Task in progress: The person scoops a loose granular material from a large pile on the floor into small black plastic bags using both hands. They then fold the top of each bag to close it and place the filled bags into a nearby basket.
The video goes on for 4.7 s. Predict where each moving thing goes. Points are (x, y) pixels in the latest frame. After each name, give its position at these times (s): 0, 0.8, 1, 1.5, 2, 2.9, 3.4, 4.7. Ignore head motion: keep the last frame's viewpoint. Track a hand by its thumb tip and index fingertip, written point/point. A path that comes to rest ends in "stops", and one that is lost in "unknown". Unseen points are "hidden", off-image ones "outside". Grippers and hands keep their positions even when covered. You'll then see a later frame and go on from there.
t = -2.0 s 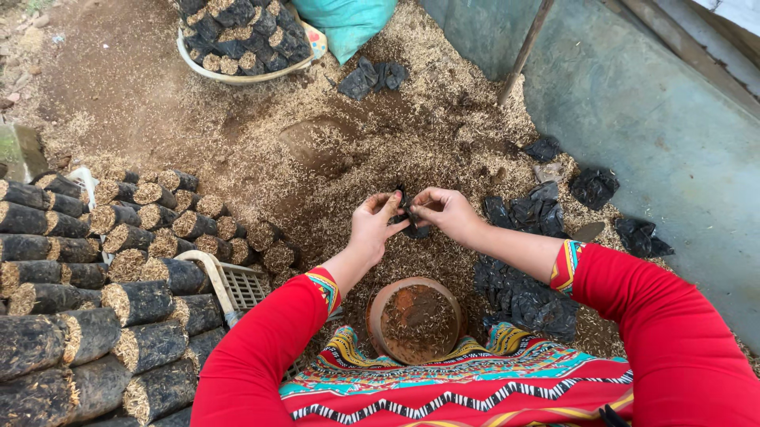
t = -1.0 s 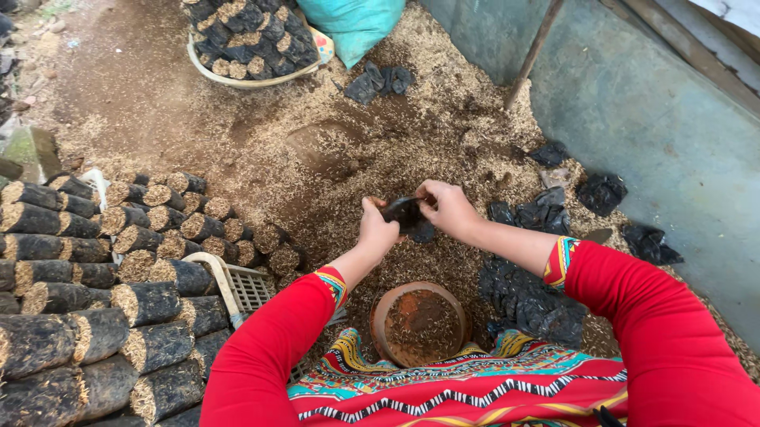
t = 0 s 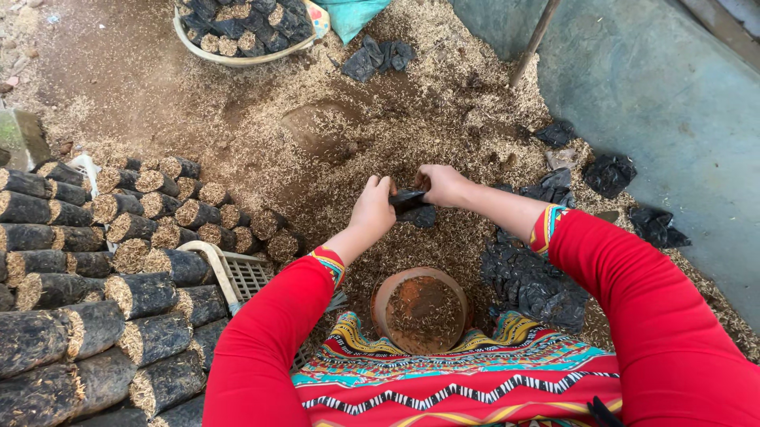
small black plastic bag: (407, 199) (397, 198) (382, 217) (382, 275) (392, 251) (395, 234) (401, 230) (415, 245)
left hand: (389, 208)/(390, 191) (378, 204)/(373, 186) (368, 218)/(367, 209) (379, 266)/(386, 257) (379, 249)/(379, 255) (376, 241)/(381, 233) (389, 240)/(396, 227) (399, 248)/(412, 233)
right hand: (425, 200)/(420, 184) (421, 218)/(422, 202) (436, 202)/(438, 198) (447, 234)/(423, 225) (428, 252)/(406, 240) (415, 262)/(406, 241) (427, 223)/(420, 216) (438, 214)/(431, 181)

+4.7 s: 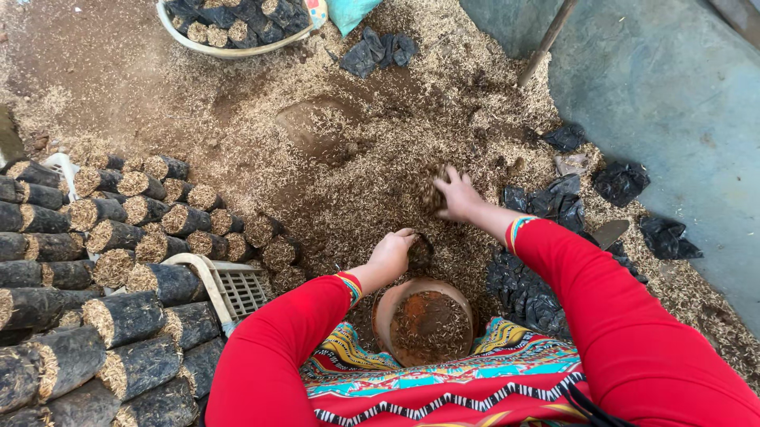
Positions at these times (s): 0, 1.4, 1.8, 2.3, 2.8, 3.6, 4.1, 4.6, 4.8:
small black plastic bag: (418, 250) (416, 240) (418, 236) (418, 245) (421, 244) (418, 243) (423, 255) (426, 243) (429, 234)
left hand: (402, 253)/(415, 237) (409, 245)/(408, 228) (403, 243)/(411, 234) (402, 244)/(412, 231) (405, 247)/(414, 230) (404, 251)/(408, 237) (408, 270)/(415, 260) (413, 246)/(418, 232) (409, 236)/(420, 223)
right hand: (442, 217)/(435, 182) (430, 237)/(431, 216) (430, 238)/(431, 221) (433, 209)/(435, 204) (447, 260)/(437, 239) (442, 240)/(428, 235) (443, 272)/(437, 245) (442, 241)/(439, 224) (436, 241)/(433, 225)

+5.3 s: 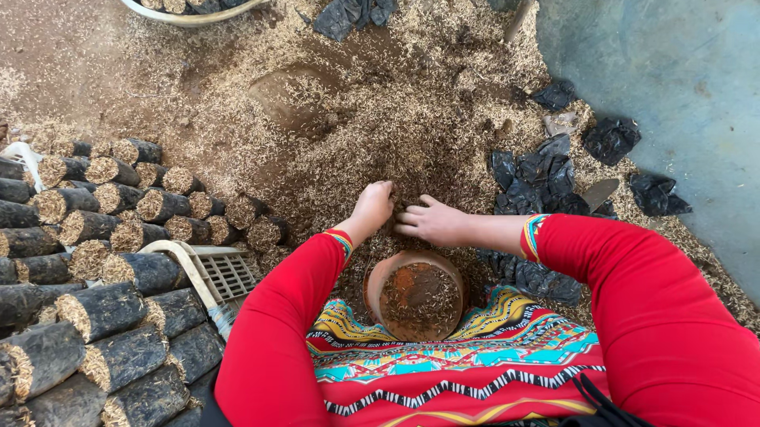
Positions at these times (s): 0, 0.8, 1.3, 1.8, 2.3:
left hand: (388, 200)/(389, 191) (396, 205)/(394, 196) (400, 205)/(401, 194) (391, 207)/(387, 202) (386, 215)/(385, 202)
right hand: (422, 230)/(400, 222) (416, 210)/(417, 196) (409, 210)/(417, 197) (420, 212)/(419, 207) (422, 239)/(421, 206)

